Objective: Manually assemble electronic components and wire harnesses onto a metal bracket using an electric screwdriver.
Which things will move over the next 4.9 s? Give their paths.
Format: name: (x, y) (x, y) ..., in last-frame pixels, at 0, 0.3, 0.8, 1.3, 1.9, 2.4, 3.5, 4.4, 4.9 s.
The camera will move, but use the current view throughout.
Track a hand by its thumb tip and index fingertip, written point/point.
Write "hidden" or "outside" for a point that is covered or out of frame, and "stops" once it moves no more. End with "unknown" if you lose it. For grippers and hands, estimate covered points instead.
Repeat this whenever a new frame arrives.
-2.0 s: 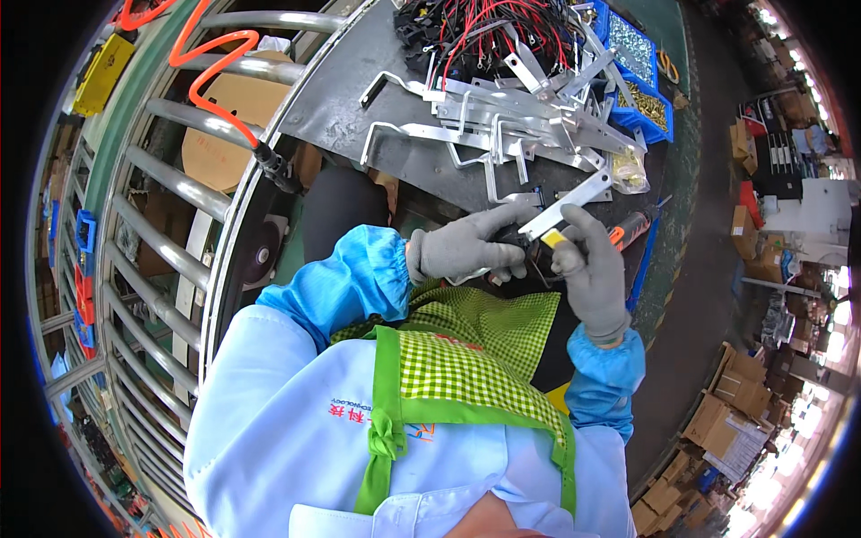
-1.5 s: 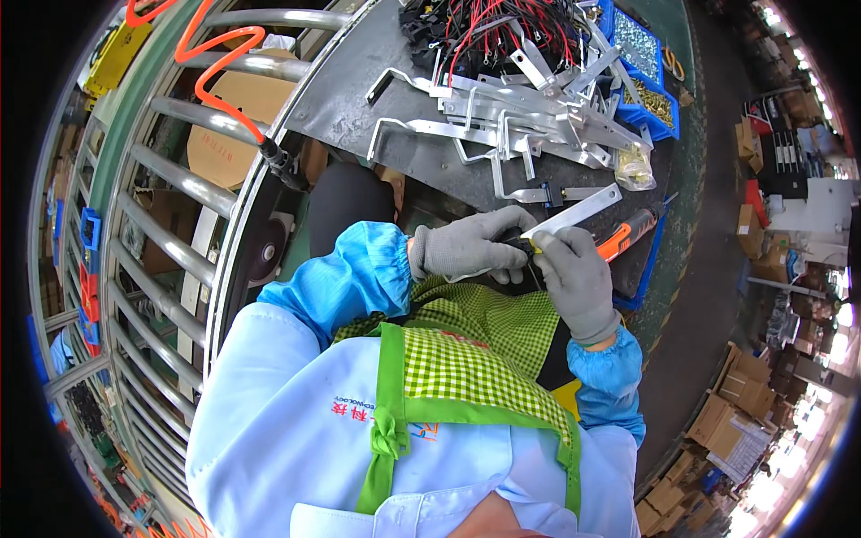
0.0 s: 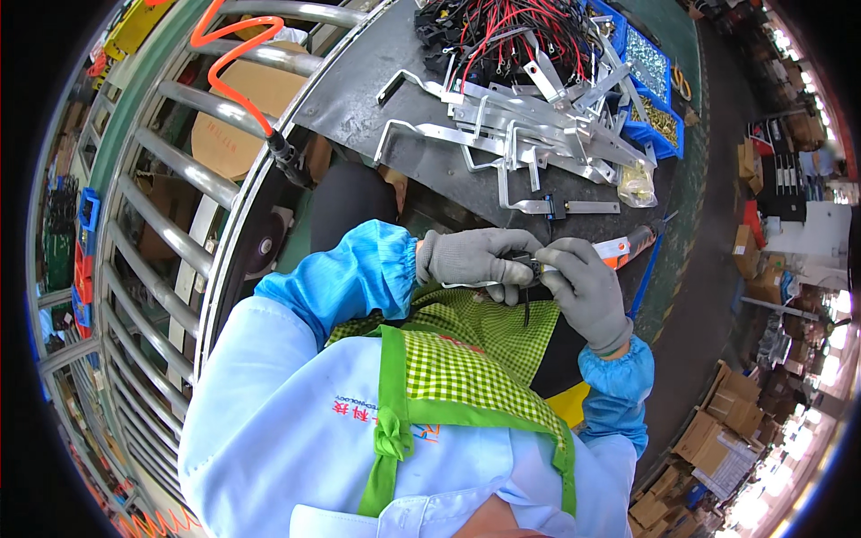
orange electric screwdriver: (627, 249) (627, 249) (627, 249) (627, 249) (627, 249) (612, 260) (666, 387) (645, 392) (677, 341)
bent metal bracket with black switch: (538, 266) (559, 249) (562, 227) (555, 192) (572, 223) (515, 211) (558, 240) (555, 255) (568, 232)
left hand: (528, 278)/(537, 266) (535, 262)/(543, 256) (533, 254)/(542, 245) (541, 219)/(548, 207) (549, 253)/(551, 216) (501, 225)/(512, 205) (552, 251)/(553, 239) (548, 269)/(547, 257) (552, 248)/(574, 221)
right hand: (551, 277)/(544, 254) (560, 266)/(553, 232) (668, 137)/(671, 134) (697, 123)/(695, 121) (538, 250)/(567, 224) (629, 260)/(632, 233) (666, 442)/(747, 372) (608, 433)/(682, 346) (645, 333)/(668, 300)

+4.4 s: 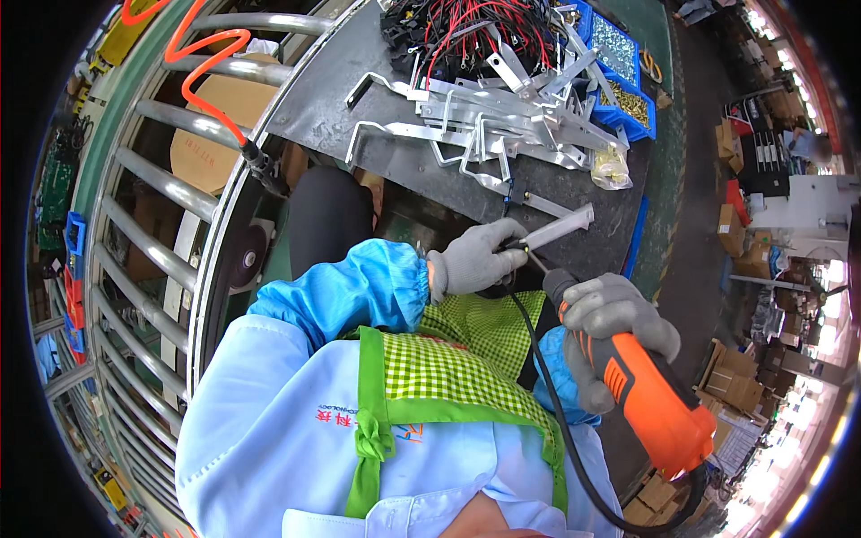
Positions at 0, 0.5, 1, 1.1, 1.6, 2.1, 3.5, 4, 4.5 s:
orange electric screwdriver: (630, 370) (662, 319) (612, 242) stops
bent metal bracket with black switch: (527, 242) (540, 218) (569, 204) (569, 191) (554, 202) stops
bent metal bracket: (428, 132) (428, 132) (428, 132) (428, 132) (427, 134) (586, 232) (749, 6) hidden hidden
left hand: (524, 258)/(523, 246) (527, 237)/(548, 208) (542, 216)/(561, 188) (546, 208)/(563, 178) (545, 234)/(560, 216) (485, 155)/(527, 143) (514, 51)/(513, 9) (521, 38)/(513, 11) (544, 39)/(540, 25)
right hand: (594, 415)/(661, 319) (627, 313)/(648, 277) (624, 234)/(609, 213) (627, 238)/(611, 209) (407, 145)/(400, 123) (500, 168)/(490, 127) outside unknown

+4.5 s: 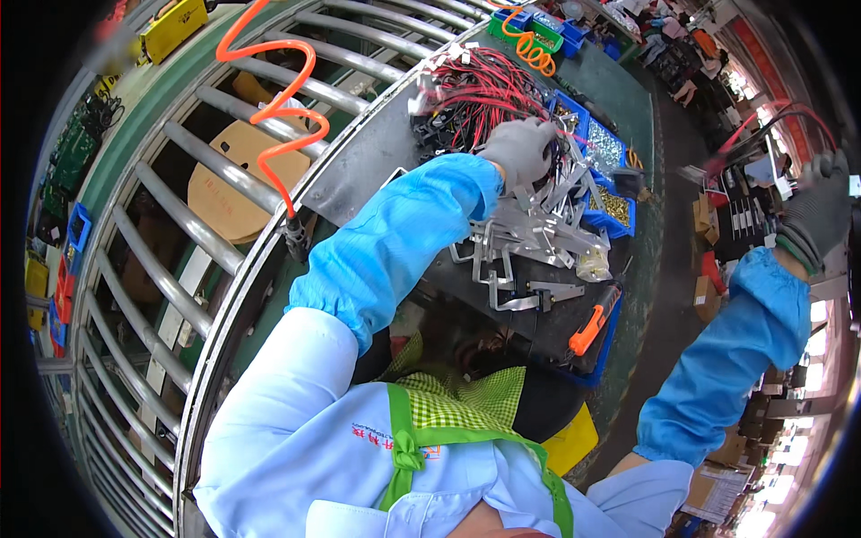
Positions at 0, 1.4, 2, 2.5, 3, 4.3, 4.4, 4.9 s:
bent metal bracket: (817, 182) (525, 370) (517, 357) (511, 362) (516, 353) (506, 310) (505, 310) (500, 301)
red and black wire harness with switch: (753, 124) (517, 292) (539, 285) (532, 297) (531, 338) (512, 327) (511, 327) (507, 319)
left hand: (548, 156)/(545, 141) (513, 275)/(522, 275) (527, 274)/(552, 270) (520, 284)/(535, 279) (520, 334)/(533, 318) (505, 314)/(514, 320) (502, 311)/(509, 319) (503, 305)/(509, 298)
right hand: (815, 141)/(809, 129) (529, 387)/(517, 389) (516, 368)/(506, 368) (511, 373)/(499, 382) (515, 364)/(501, 371) (579, 274)/(588, 266) (577, 274)/(588, 265) (653, 269)/(648, 266)

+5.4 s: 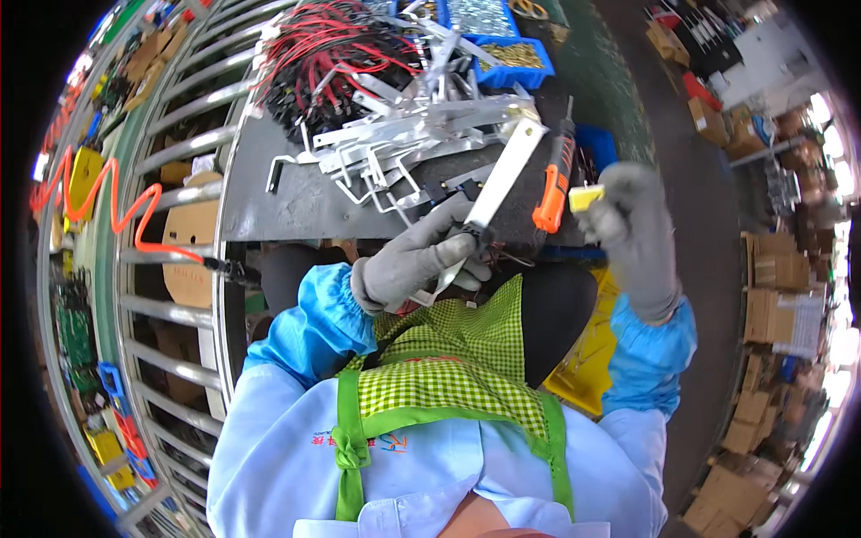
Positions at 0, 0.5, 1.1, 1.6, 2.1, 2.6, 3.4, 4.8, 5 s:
orange electric screwdriver: (556, 184) (556, 184) (556, 184) (556, 184) (556, 184) (556, 184) (556, 184) (697, 305) (636, 340)
bent metal bracket: (474, 225) (462, 226) (467, 247) (466, 254) (451, 231) (450, 215) (464, 204) (459, 189) (469, 190)
red and black wire harness with switch: (484, 242) (459, 247) (462, 269) (460, 268) (457, 246) (450, 230) (448, 229) (468, 204) (477, 208)
small yellow piece: (585, 198) (466, 230) (458, 254) (467, 255) hidden hidden hidden hidden hidden
left hand: (468, 240)/(483, 217) (458, 251)/(471, 226) (454, 274)/(467, 253) (455, 268)/(473, 246) (440, 244)/(457, 233) (440, 230)/(454, 215) (455, 241)/(449, 207) (457, 201)/(464, 186) (466, 199)/(472, 183)
right hand: (602, 203)/(602, 185) (475, 236)/(475, 215) (477, 262)/(456, 241) (477, 257)/(460, 240) (540, 112)/(519, 72) (541, 63)/(545, 59) (442, 243)/(453, 210) (726, 361)/(774, 238) (656, 441)/(748, 291)

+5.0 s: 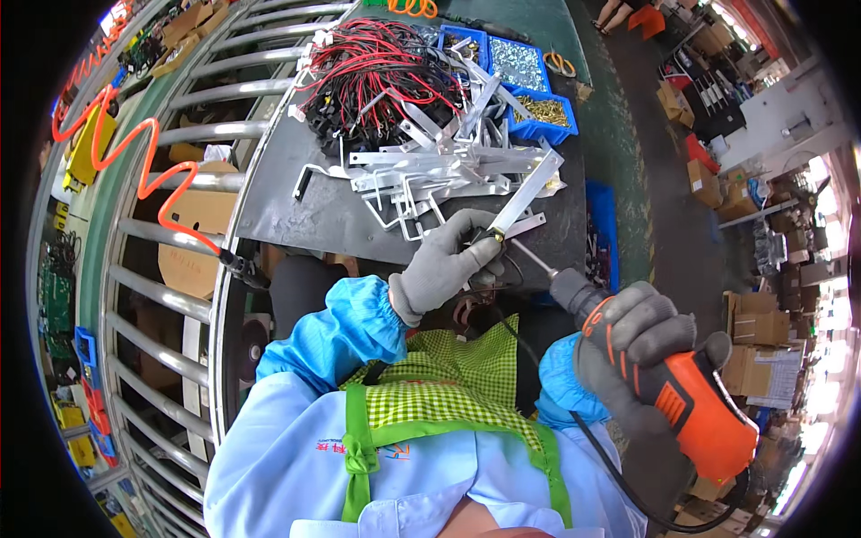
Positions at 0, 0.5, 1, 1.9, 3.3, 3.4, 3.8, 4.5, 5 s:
orange electric screwdriver: (648, 366) (632, 348) (602, 367) (613, 341) (562, 254) stops
bent metal bracket: (495, 233) (490, 232) (490, 238) (516, 254) (511, 218) (510, 219) (513, 224) (489, 238) (489, 238)
red and black wire harness with switch: (500, 250) (494, 248) (492, 251) (511, 264) (508, 226) (503, 231) hidden hidden hidden
left hand: (493, 241)/(497, 226) (495, 246)/(496, 229) (497, 252)/(497, 237) (513, 266)/(515, 253) (511, 245)/(510, 205) (505, 245)/(499, 209) (506, 246)/(498, 199) (495, 228)/(485, 193) (436, 145)/(433, 114)
right hand: (658, 445)/(729, 332) (643, 425)/(726, 307) (563, 437)/(628, 331) (564, 365)/(566, 314) (582, 247)/(571, 215) (581, 244)/(572, 213) (549, 203)/(546, 174) (586, 102)/(581, 88) (455, 84)/(448, 71)

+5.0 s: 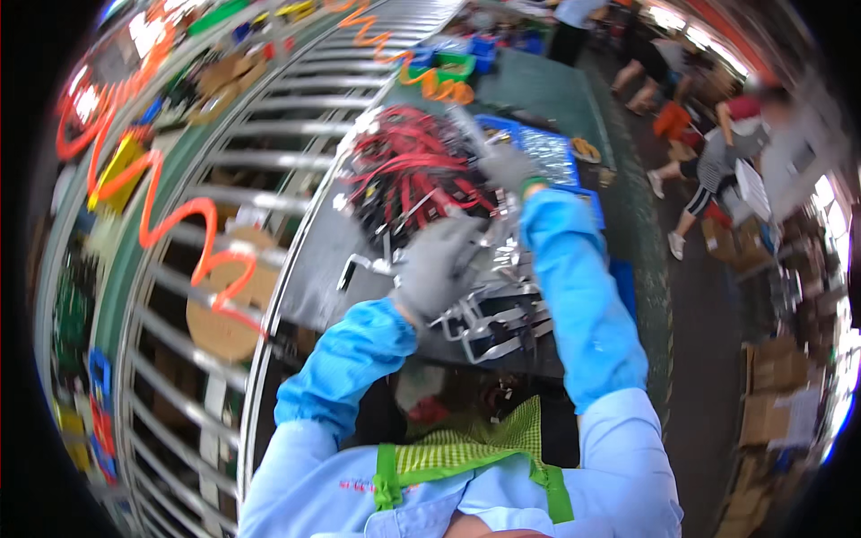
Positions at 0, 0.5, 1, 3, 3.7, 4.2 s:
bent metal bracket: (474, 137) (673, 75) (760, 149) (653, 415) (556, 359) (556, 367)
red and black wire harness with switch: hidden (532, 38) (597, 76) (563, 291) (569, 280) (556, 285)
left hand: (482, 255)/(479, 224) (455, 176)/(437, 154) (503, 171)/(511, 139) (546, 293)/(556, 291) (553, 266)/(577, 269) (540, 276)/(557, 275)
right hand: (491, 178)/(484, 164) (670, 34)/(645, 27) (769, 106)/(742, 92) (652, 415)/(641, 394) (549, 367)/(545, 368) (551, 371)/(543, 381)

